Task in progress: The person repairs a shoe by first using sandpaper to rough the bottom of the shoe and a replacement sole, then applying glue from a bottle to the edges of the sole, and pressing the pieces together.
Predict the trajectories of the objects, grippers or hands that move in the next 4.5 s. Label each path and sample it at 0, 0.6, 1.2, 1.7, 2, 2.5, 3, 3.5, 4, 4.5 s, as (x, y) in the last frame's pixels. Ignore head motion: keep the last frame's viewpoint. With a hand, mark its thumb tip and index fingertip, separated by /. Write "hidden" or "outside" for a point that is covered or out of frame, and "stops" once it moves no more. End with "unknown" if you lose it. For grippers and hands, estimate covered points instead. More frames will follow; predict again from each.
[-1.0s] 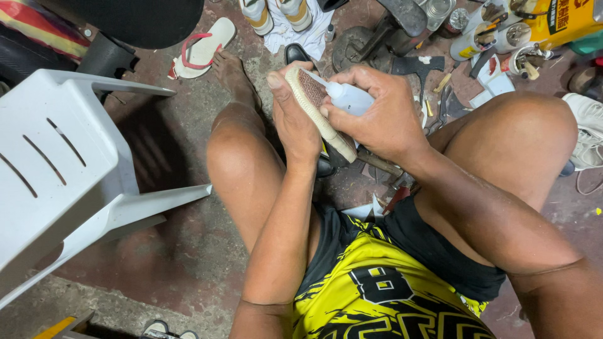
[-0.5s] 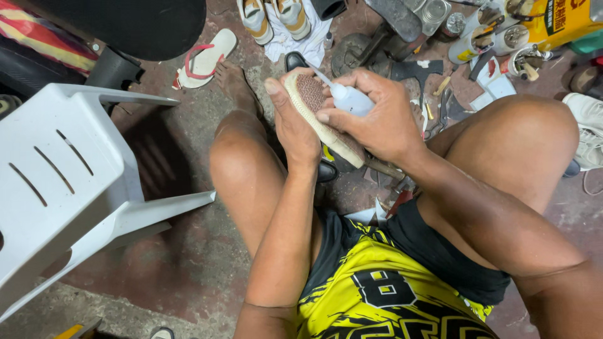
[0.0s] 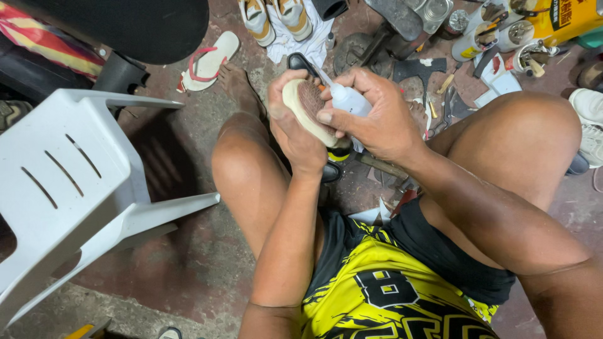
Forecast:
dark shoe with cream-edged reddish-brown sole: (313, 111) (320, 112) (329, 120) (337, 92) (342, 84) (291, 93) (245, 89) (264, 81) (272, 75) (311, 81)
small white glue bottle with thin nozzle: (350, 101) (348, 94) (364, 86) (377, 69) (384, 65) (428, 63) (387, 113) (384, 113) (368, 115) hidden
left hand: (269, 106)/(303, 75) (299, 109)/(314, 72) (255, 86)/(299, 58) (307, 81)/(317, 74) (337, 89)/(335, 70) (274, 93)/(282, 79) (220, 104)/(231, 90) (200, 106)/(249, 72) (219, 103)/(254, 65) (256, 98)/(274, 67)
right hand: (323, 116)/(328, 97) (320, 114)/(333, 94) (339, 106)/(350, 90) (349, 83)/(368, 70) (354, 73)/(369, 63) (427, 42)/(422, 42) (382, 107)/(390, 97) (379, 114)/(386, 105) (380, 88)/(380, 85) (332, 121)/(334, 72)

